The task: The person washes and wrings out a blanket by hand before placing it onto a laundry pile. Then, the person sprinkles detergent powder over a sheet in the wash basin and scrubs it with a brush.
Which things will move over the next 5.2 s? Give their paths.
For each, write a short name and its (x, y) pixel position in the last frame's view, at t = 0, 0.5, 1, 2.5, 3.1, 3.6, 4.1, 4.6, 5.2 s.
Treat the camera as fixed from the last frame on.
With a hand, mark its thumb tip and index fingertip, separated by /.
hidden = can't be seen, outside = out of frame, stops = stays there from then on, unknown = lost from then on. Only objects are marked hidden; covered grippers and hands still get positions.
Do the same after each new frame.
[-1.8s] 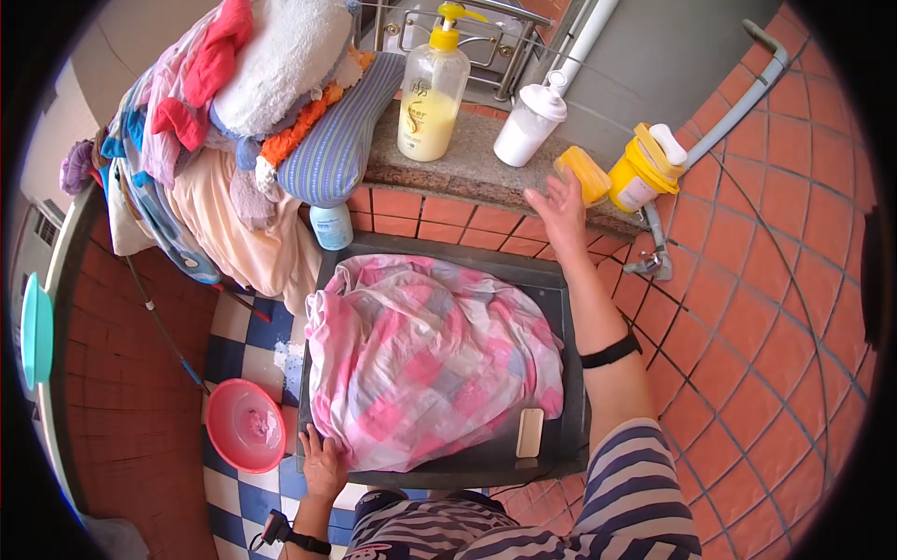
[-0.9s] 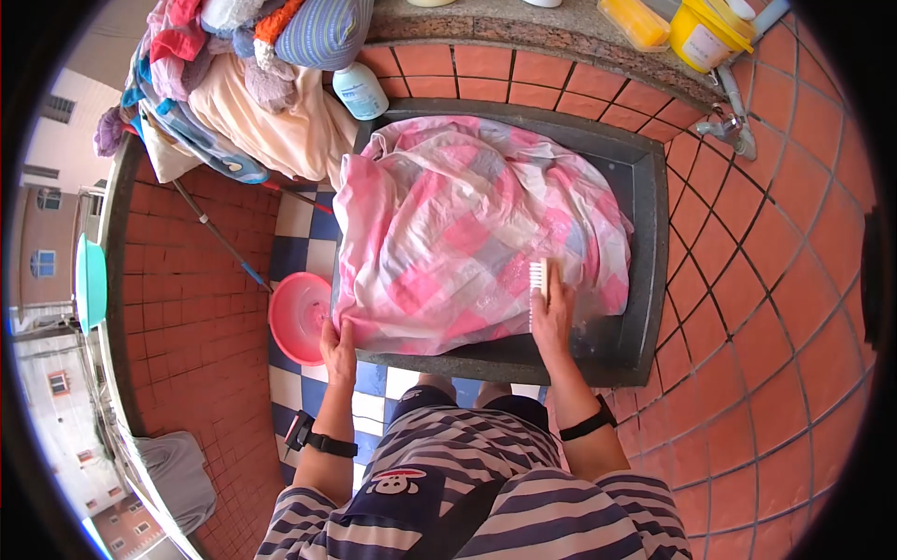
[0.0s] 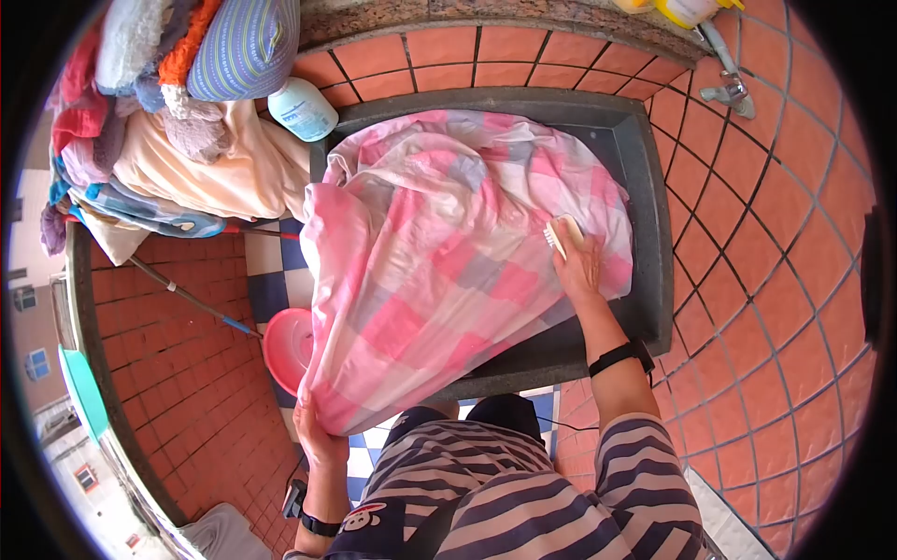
pink checked sheet: (448, 259) (440, 256) (427, 258) (425, 278) (414, 257) (428, 252) (404, 251) (429, 254) (428, 274)
cream scrubbing brush: (566, 239) (526, 205) (510, 201) (376, 222) (307, 373) (329, 351) (333, 282) (340, 304) (408, 208)
left hand: (301, 387)/(320, 363) (354, 408)/(355, 403) (342, 404)/(337, 401) (295, 393)/(320, 375) (283, 404)/(293, 397) (327, 414)/(343, 402) (365, 414)/(360, 412) (372, 438)/(363, 442) (370, 361)/(360, 352)
right hand: (550, 247)/(552, 215) (520, 214)/(524, 181) (506, 210)/(506, 177) (387, 240)/(372, 200) (333, 382)/(287, 373) (362, 324)/(324, 302) (352, 296)/(334, 254) (364, 321)/(331, 289) (415, 221)/(401, 183)

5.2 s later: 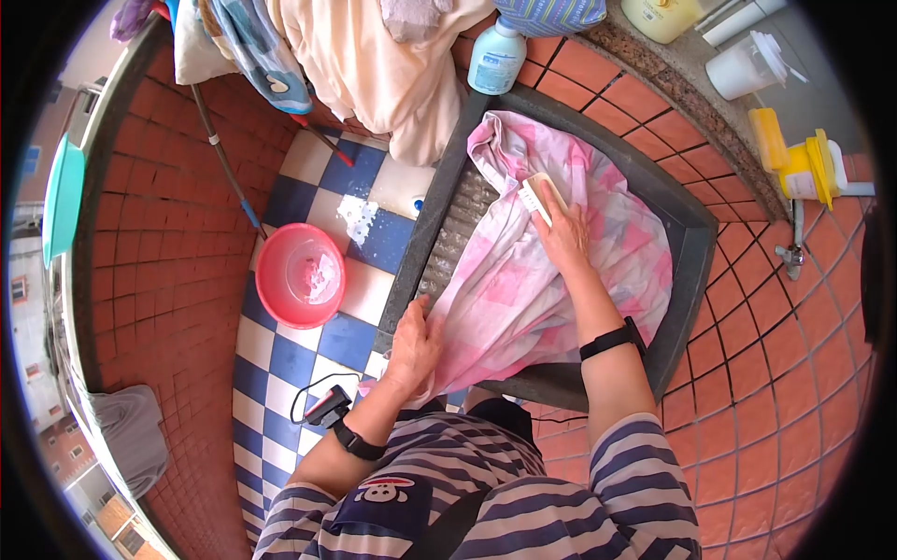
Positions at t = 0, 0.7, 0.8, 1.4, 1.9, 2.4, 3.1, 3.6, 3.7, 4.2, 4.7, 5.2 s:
pink checked sheet: (540, 266) (556, 250) (548, 267) (552, 245) (552, 251) (540, 252) (529, 274) (526, 284) (540, 258) (529, 268) stops
cream scrubbing brush: (544, 202) (471, 263) (523, 188) (481, 242) (457, 302) (426, 328) (546, 185) (523, 197) (435, 290) (399, 317) (414, 298) (457, 257)
left hand: (443, 317)/(429, 304) (458, 390)/(455, 386) (457, 385)/(454, 382) (446, 370)/(441, 376) (434, 357)/(429, 360) (355, 338)/(370, 334) (402, 388)/(404, 373) (383, 354)/(394, 335) (374, 312)/(391, 313) (369, 332)/(376, 305) (400, 348)/(408, 346) (352, 340)/(361, 333)
right hand: (534, 215)/(543, 178) (469, 282)/(454, 256) (515, 199)/(514, 168) (474, 264)/(471, 226) (461, 324)/(446, 287) (435, 340)/(422, 301) (544, 202)/(546, 163) (519, 220)/(522, 175) (441, 314)/(426, 272) (418, 316)/(405, 273) (442, 292)/(430, 249) (484, 253)/(478, 210)

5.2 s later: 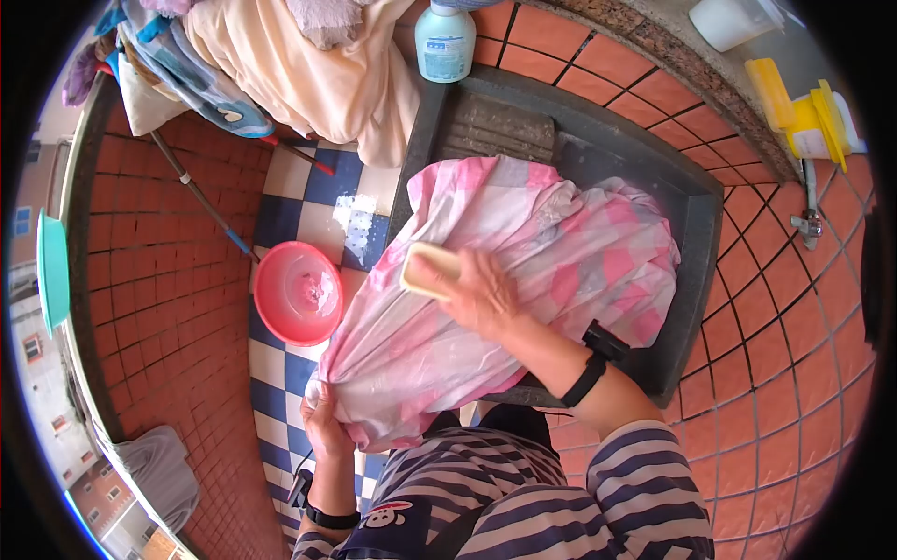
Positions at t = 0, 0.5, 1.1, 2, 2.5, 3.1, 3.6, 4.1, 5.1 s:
pink checked sheet: (519, 273) (509, 301) (483, 303) (527, 303) (676, 338) hidden (550, 281) (522, 283) (519, 285)
cream scrubbing brush: (433, 272) (470, 235) (531, 177) (576, 243) (799, 280) (830, 379) (604, 354) (604, 275) (558, 297)
left hand: (333, 376)/(343, 367) (373, 386)/(386, 366) (320, 399)/(331, 379) (376, 312)/(418, 320) unknown
right hand: (464, 261)/(448, 217) (479, 254)/(456, 217) (527, 198)/(520, 153) (578, 238)/(599, 204) (814, 280)/(803, 249) (830, 395)/(840, 351) (594, 356)/(622, 327) (575, 270)/(603, 241) (533, 319)/(563, 283)

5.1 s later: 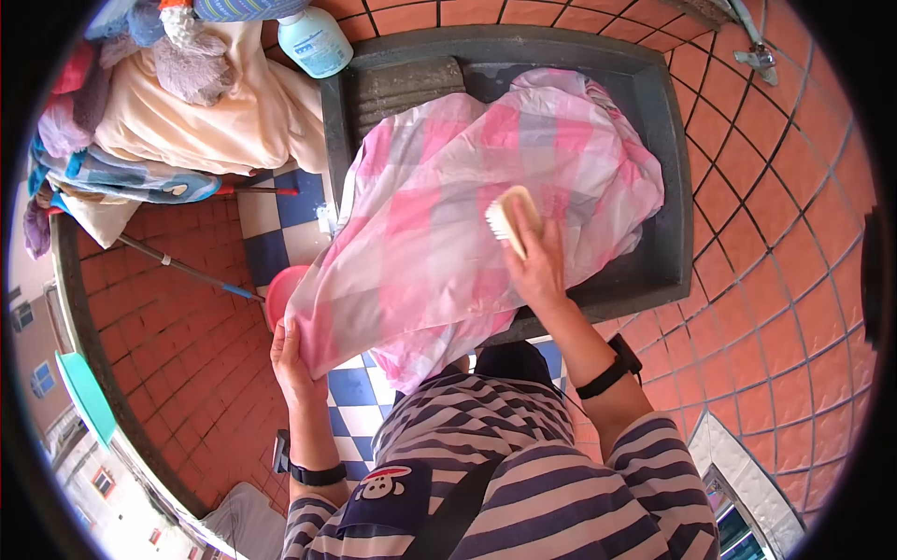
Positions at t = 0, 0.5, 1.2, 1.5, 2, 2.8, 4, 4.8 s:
pink checked sheet: (469, 224) (463, 224) (472, 234) (483, 204) (509, 189) (506, 170) (511, 193) (511, 181)
cream scrubbing brush: (513, 221) (483, 198) (451, 172) (536, 182) (610, 180) (565, 176) (575, 199) (370, 219)
left hand: (288, 315)/(299, 312) (332, 354)/(341, 341) (414, 355)/(388, 338) (411, 260)/(403, 232) (381, 356)/(355, 315) (360, 152)/(377, 165) (235, 272)/(256, 258) (235, 319)/(247, 319)
right hand: (500, 251)/(509, 205) (482, 228)/(483, 186) (452, 191)/(446, 144) (525, 177)/(532, 149) (602, 175)/(622, 147) (560, 190)/(578, 152) (557, 197)/(570, 172) (409, 231)/(403, 182)

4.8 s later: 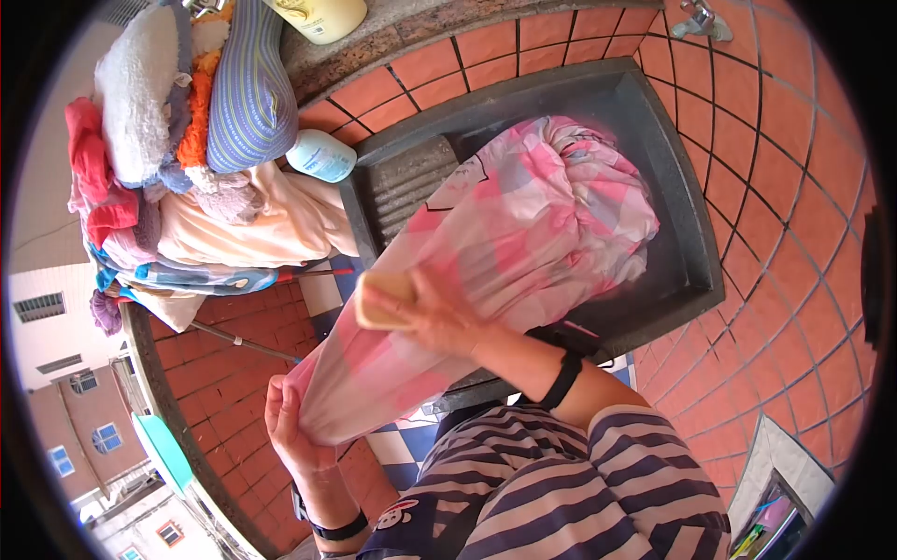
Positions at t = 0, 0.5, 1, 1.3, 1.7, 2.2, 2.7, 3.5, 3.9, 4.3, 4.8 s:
pink checked sheet: (484, 252) (502, 255) (503, 262) (506, 241) (462, 86) (492, 254) (474, 258) (461, 265) (480, 256) (490, 242) (500, 239)
cream scrubbing brush: (387, 301) (563, 219) (620, 180) (782, 96) hidden (549, 272) (531, 218) (530, 220) (599, 223) (591, 206) (370, 337)
left hand: (287, 384)/(296, 383) (355, 353)/(378, 352) (396, 324)/(417, 321) (259, 233)/(290, 218) (53, 302)/(69, 229) (374, 330)/(397, 314) (342, 324)/(350, 305) (368, 376)/(379, 365) (392, 338)/(391, 329) (381, 303)/(399, 297) (341, 331)/(361, 320)
right hand: (422, 305)/(405, 269) (557, 224)/(586, 186) (618, 153)/(604, 156) (807, 79)/(769, 36) unknown

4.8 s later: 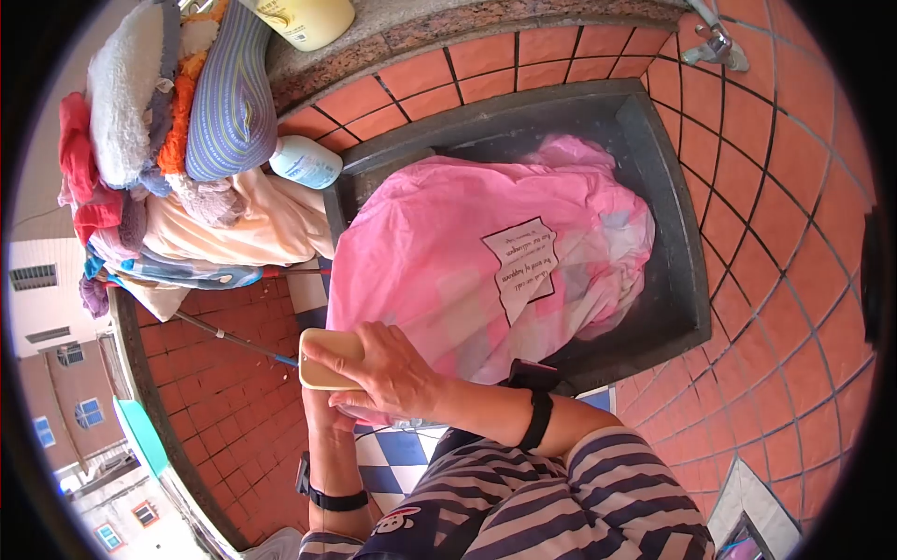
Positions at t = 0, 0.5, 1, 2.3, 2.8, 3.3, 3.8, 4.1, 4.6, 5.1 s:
pink checked sheet: (476, 266) (476, 269) (487, 274) (478, 309) (463, 315) (468, 313) (474, 308) (475, 316) (444, 339) (425, 349)
cream scrubbing brush: (332, 360) (375, 318) (406, 291) (494, 264) (609, 279) (514, 279) (450, 319) (540, 258) (599, 230) (595, 263)
left hand: (308, 347)/(330, 336) (268, 376)/(284, 351) (328, 401)/(323, 413) (371, 377)/(389, 364) (319, 430)/(329, 417) (341, 397)/(344, 395) (373, 397)/(379, 384) (381, 395)/(384, 373) (244, 455)/(210, 412) (154, 443)/(137, 404)
right hand: (355, 370)/(331, 319) (422, 296)/(414, 247) (435, 293)/(435, 246) (497, 288)/(505, 251) (601, 286)/(606, 255) (519, 302)/(510, 272) (491, 300)/(480, 266) (532, 271)/(539, 245) (595, 247)/(594, 213) (592, 259)/(596, 223)

